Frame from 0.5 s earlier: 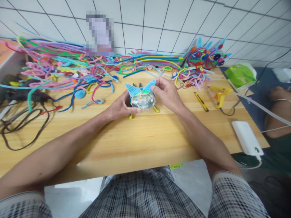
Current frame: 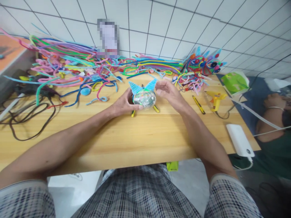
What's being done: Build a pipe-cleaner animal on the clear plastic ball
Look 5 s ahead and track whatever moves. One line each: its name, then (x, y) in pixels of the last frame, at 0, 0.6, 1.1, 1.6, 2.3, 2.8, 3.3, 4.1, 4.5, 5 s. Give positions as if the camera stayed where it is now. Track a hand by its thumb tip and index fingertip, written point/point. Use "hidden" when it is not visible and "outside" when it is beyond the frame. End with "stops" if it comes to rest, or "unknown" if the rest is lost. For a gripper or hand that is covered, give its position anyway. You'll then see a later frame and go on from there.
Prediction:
left hand: (143, 109)/(142, 92) (133, 92)/(134, 91) (133, 90)/(132, 91) (137, 93)/(133, 95) (133, 86)/(131, 90) (136, 90)/(132, 93) (137, 92)/(134, 95) (135, 89)/(134, 93) stops
right hand: (156, 92)/(155, 85) (148, 108)/(149, 91) (147, 107)/(149, 92) (146, 108)/(149, 92) (146, 109)/(149, 92) (150, 104)/(151, 89) (152, 87)/(153, 86) (149, 92)/(149, 88) (147, 93)/(149, 88) (145, 93)/(148, 87)

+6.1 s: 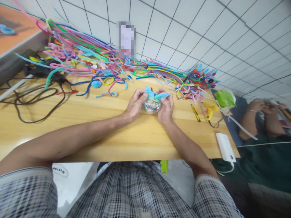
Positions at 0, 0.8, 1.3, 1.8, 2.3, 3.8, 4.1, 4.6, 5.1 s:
clear plastic ball with blue pipe-cleaner ears: (152, 103) (152, 101) (151, 101) (152, 101) (152, 101) (153, 100) (153, 101) (151, 97) (153, 92)
left hand: (149, 93)/(146, 94) (155, 109)/(149, 94) (154, 109)/(148, 95) (154, 110)/(148, 95) (154, 111)/(149, 95) (153, 112)/(147, 95) (153, 114)/(149, 94) (151, 108)/(146, 90) (154, 100)/(149, 85)
right hand: (160, 97)/(160, 95) (162, 96)/(165, 99) (161, 97)/(164, 100) (159, 97)/(161, 98) (160, 95)/(160, 97) (164, 93)/(162, 92) (157, 108)/(158, 95) (151, 108)/(155, 92) (152, 102)/(157, 89)

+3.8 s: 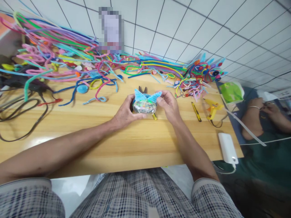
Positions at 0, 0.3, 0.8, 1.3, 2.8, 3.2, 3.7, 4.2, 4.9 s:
clear plastic ball with blue pipe-cleaner ears: (145, 105) (145, 105) (144, 100) (146, 94) stops
left hand: (146, 118)/(140, 97) (146, 120)/(141, 97) (144, 112)/(138, 92) (147, 104)/(142, 86) (146, 106)/(140, 88) (135, 82)/(134, 78) (144, 75)/(140, 85) (144, 76)/(137, 85) (145, 80)/(138, 87)
right hand: (157, 97)/(156, 94) (150, 114)/(152, 97) (144, 112)/(150, 92) (145, 105)/(152, 88) (149, 104)/(153, 90) (161, 95)/(160, 87) (155, 83)/(152, 82) (153, 84)/(151, 85) (156, 82)/(153, 82)

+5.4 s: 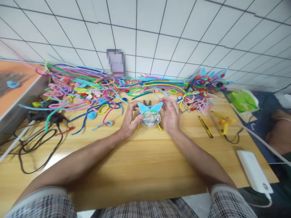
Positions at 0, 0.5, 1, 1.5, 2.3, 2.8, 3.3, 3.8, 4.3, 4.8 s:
left hand: (142, 115)/(141, 105) (136, 113)/(138, 102) (133, 112)/(137, 102) (136, 109)/(133, 99) (158, 134)/(156, 139) (159, 152)/(157, 152) (166, 157)/(161, 156) (161, 151)/(167, 151) (154, 137)/(149, 139) (148, 127)/(143, 111)
right hand: (167, 101)/(164, 99) (167, 100)/(168, 99) (168, 98)/(170, 97) (172, 101)/(174, 99) (158, 131)/(161, 125) (170, 127)/(173, 123) unknown

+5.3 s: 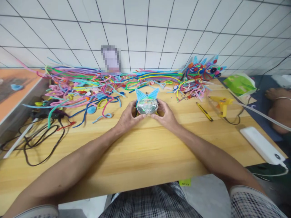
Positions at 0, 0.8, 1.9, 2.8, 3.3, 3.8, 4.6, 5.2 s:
right hand: (149, 115)/(155, 99) (149, 114)/(153, 99) (149, 114)/(155, 99) (153, 112)/(155, 101) (152, 112)/(154, 101) (150, 115)/(154, 99) (145, 117)/(154, 95) (143, 114)/(152, 97)

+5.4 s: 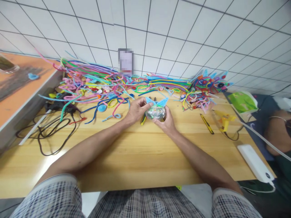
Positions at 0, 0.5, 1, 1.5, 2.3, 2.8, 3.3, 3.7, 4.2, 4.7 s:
clear plastic ball with blue pipe-cleaner ears: (156, 111) (156, 111) (155, 111) (156, 111) (156, 111) (156, 111) (155, 114) (160, 117) (160, 116) (157, 113)
left hand: (155, 104)/(148, 107) (154, 100)/(149, 104) (153, 99)/(147, 103) (150, 97)/(148, 103) (151, 106)/(151, 106) (156, 105)/(153, 107) (158, 123)/(155, 105) (159, 130)/(158, 107) (158, 129)/(157, 109) (158, 121)/(153, 106)
right hand: (151, 119)/(160, 104) (151, 120)/(160, 105) (151, 120)/(159, 104) (151, 120)/(160, 104) (153, 122)/(160, 104) (157, 119)/(162, 102) (161, 116)/(160, 105) (162, 126)/(165, 110) (158, 128)/(165, 109) (160, 122)/(162, 105)

